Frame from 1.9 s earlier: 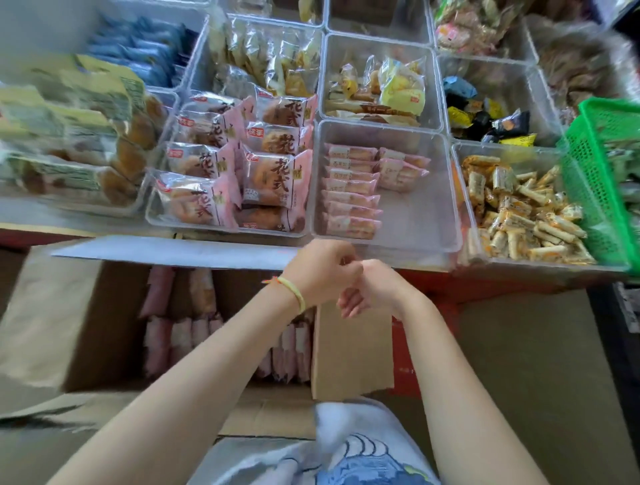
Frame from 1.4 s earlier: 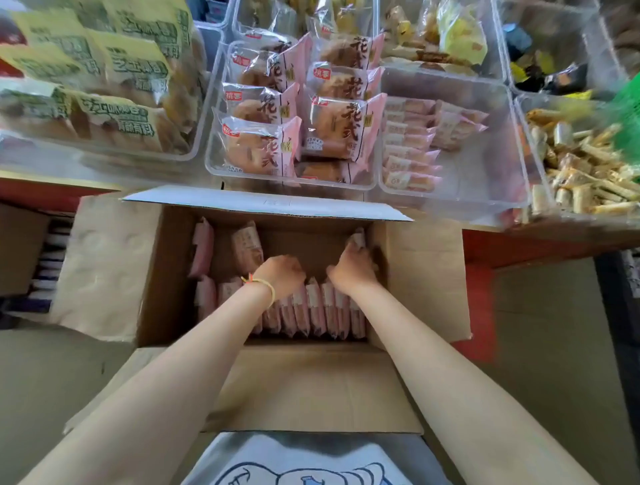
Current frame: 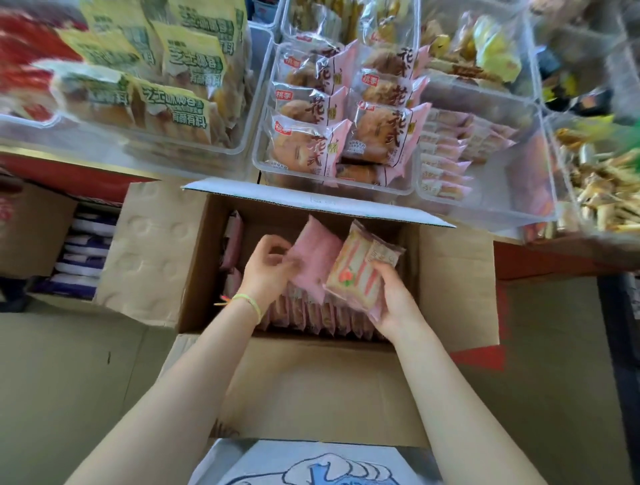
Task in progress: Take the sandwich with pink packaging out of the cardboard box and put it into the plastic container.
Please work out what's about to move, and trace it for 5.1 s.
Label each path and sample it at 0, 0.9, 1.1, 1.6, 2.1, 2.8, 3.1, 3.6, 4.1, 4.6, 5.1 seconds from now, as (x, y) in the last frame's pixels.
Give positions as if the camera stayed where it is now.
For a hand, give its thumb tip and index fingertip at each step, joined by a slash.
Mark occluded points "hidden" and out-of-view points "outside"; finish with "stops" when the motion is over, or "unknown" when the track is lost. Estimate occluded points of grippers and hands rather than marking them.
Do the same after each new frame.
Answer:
pink-wrapped sandwich: (362, 270) (573, 180) (589, 154) (495, 149) stops
pink-wrapped sandwich: (314, 257) (427, 188) (467, 164) (456, 166) (457, 168) (476, 162) (469, 163) (485, 161) (491, 162) stops
pink-wrapped sandwich: hidden hidden hidden hidden hidden hidden hidden hidden hidden (376, 314) (367, 302)
left hand: (300, 263)/(293, 245) (451, 146)/(471, 182) (475, 114)/(496, 147) (472, 139)/(490, 155) (463, 151)/(487, 159) (456, 182)/(444, 180) (460, 181)/(443, 181) (459, 178)/(442, 180) (505, 244)/(500, 256) (333, 295)/(328, 285) (329, 314)/(334, 277)
right hand: (367, 261)/(358, 259) (571, 169)/(557, 163) (570, 152)/(573, 154) (495, 161)/(489, 147) (496, 156)/(496, 139) (503, 166)/(494, 154) (504, 155)/(492, 145) (490, 165)/(486, 153) (521, 235)/(513, 245) (359, 283)/(366, 286) (350, 292)/(348, 275)

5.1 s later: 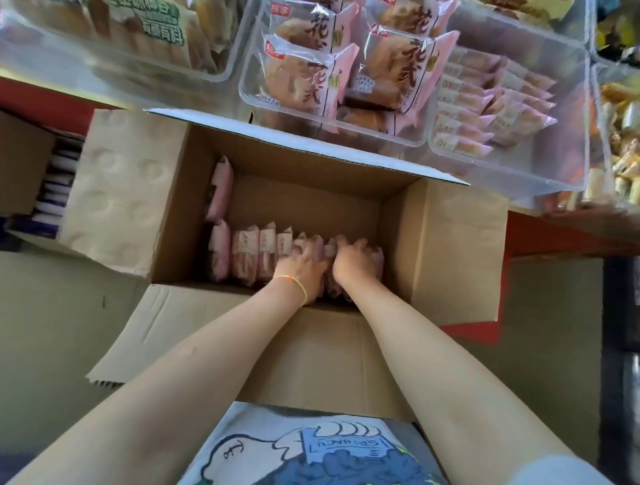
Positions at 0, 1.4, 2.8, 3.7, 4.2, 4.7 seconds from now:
pink-wrapped sandwich: (360, 266) (356, 241) (542, 110) (529, 122) (522, 128) (522, 128)
pink-wrapped sandwich: (314, 262) (312, 263) (483, 174) (527, 130) (515, 139) (503, 149)
left hand: (318, 275)/(327, 237) (319, 267)/(320, 253) (521, 154)/(506, 156) (554, 109)/(540, 107) (486, 156)/(466, 166) (495, 147)/(478, 159)
right hand: (343, 254)/(343, 236) (355, 243)/(372, 230) (548, 113)/(552, 98) (576, 88)/(545, 113) (537, 134)/(528, 128) (519, 141)/(517, 121)

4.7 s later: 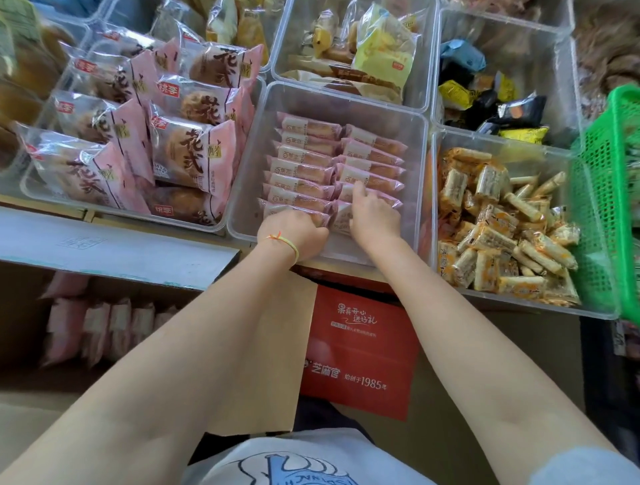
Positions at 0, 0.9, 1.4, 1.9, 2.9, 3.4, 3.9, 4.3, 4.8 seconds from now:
pink-wrapped sandwich: (350, 217) (371, 215) stops
pink-wrapped sandwich: hidden (184, 383) (220, 361) (137, 336) (57, 345) (156, 380) (289, 300) (297, 288) (314, 191)
pink-wrapped sandwich: hidden (207, 347) (207, 347) (193, 344) (153, 334) (254, 325) (352, 213) (347, 224) hidden
left hand: (320, 222)/(307, 234) (151, 343)/(155, 340) (146, 365)/(167, 337) (119, 328)/(141, 323) (49, 327)/(85, 323) (164, 340)/(200, 331) (298, 254)/(292, 233) (305, 243)/(293, 225) (278, 173)/(280, 177)
right hand: (361, 210)/(360, 190) (165, 341)/(167, 358) (211, 341)/(227, 328) (143, 311)/(141, 310) (149, 332)/(140, 327) (234, 331)/(244, 308) (370, 216)/(355, 204) (367, 226)/(356, 205) (333, 211)/(332, 216)

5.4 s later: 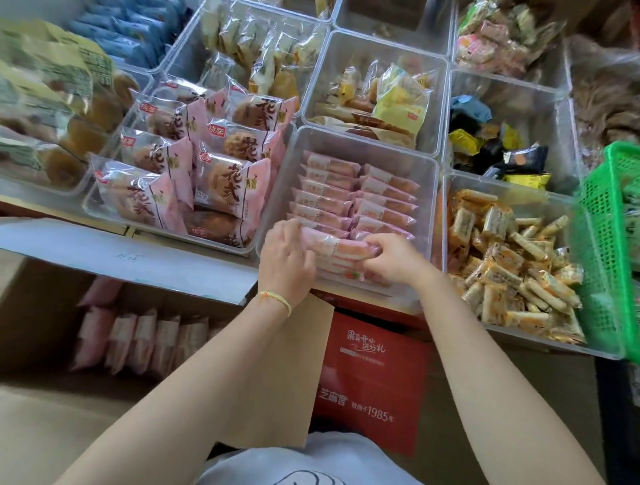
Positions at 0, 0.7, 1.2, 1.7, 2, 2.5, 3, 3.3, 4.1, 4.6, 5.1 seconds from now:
pink-wrapped sandwich: (338, 255) (301, 245) (306, 238) (296, 244) (308, 248) stops
pink-wrapped sandwich: (223, 346) (223, 346) (223, 346) (223, 346) (223, 346) (223, 346) (218, 354) (189, 344) (413, 250) (361, 263) (360, 269)
left hand: (304, 247)/(298, 229) (333, 262)/(319, 274) (333, 259)/(323, 268) (308, 287)/(304, 274) (299, 329)/(284, 341) (157, 356)/(160, 353) (150, 355)/(154, 357) (154, 345)/(153, 327) (325, 277)/(331, 274) (321, 262)/(329, 265) (321, 263)/(326, 268)
right hand: (357, 266)/(358, 262) (321, 242)/(322, 243) (327, 231)/(323, 236) (294, 243)/(291, 235) (321, 294)/(306, 300) (187, 342)/(204, 340) (195, 340)/(209, 342) (165, 338)/(182, 331) (399, 254)/(413, 240) (372, 271)/(365, 260) (359, 271)/(362, 269)

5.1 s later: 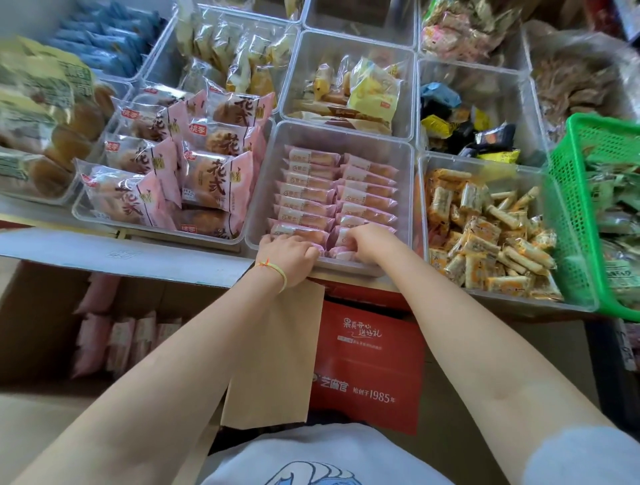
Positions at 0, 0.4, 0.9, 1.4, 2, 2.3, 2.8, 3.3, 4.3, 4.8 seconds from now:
pink-wrapped sandwich: (192, 341) (192, 341) (192, 341) (190, 346) (195, 313) (126, 329) (124, 332) (101, 366) (301, 251) (293, 218)
pink-wrapped sandwich: (168, 331) (168, 331) (168, 331) (168, 331) (168, 331) (168, 331) (162, 349) (163, 362) (365, 222) (322, 139)
left hand: (309, 248)/(315, 254) (303, 282)/(304, 279) (155, 333)/(163, 334) (124, 351)/(135, 353) (129, 324)/(136, 330) (112, 327)/(115, 319) (115, 331)/(113, 324) (81, 349)/(117, 345) (308, 218)/(305, 237) (281, 195)/(281, 206)
right hand: (347, 254)/(350, 252) (332, 242)/(336, 256) (171, 339)/(176, 344) (165, 343)/(179, 347) (176, 309)/(196, 304) (155, 306)/(158, 311) (151, 341)/(161, 341) (161, 343)/(168, 344) (365, 234)/(371, 240) (334, 146)/(340, 137)

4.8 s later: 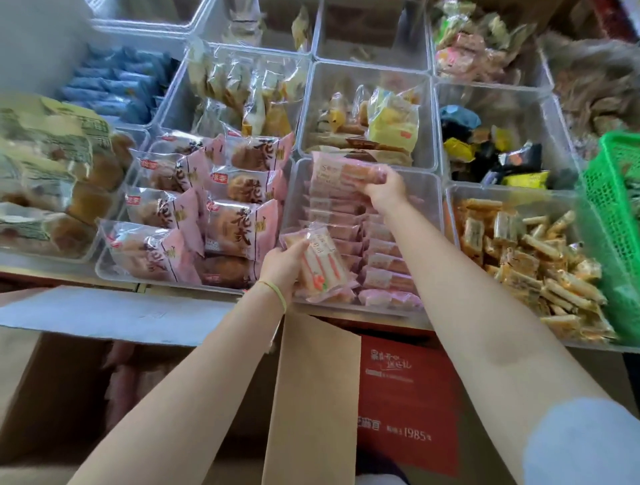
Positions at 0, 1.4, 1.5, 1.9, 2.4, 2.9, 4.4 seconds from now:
pink-wrapped sandwich: (320, 262) (333, 190) (333, 191) (327, 192) stops
pink-wrapped sandwich: (345, 177) (335, 165) stops
pink-wrapped sandwich: hidden hidden hidden hidden hidden (158, 397) (158, 471)
pink-wrapped sandwich: (148, 388) (148, 388) (148, 388) (148, 388) (148, 388) (148, 388) (160, 409)
left hand: (309, 242)/(307, 251) (329, 281)/(326, 276) (328, 281)/(325, 278) (289, 276)/(283, 289) (161, 381)/(147, 400) (96, 408)/(102, 386) (77, 431)/(130, 421)
right hand: (358, 184)/(363, 174) (342, 192)/(361, 186) (350, 190)/(370, 188) (338, 292)/(333, 310) (177, 389)/(193, 389) (160, 392)/(178, 392) (170, 460)/(201, 396)

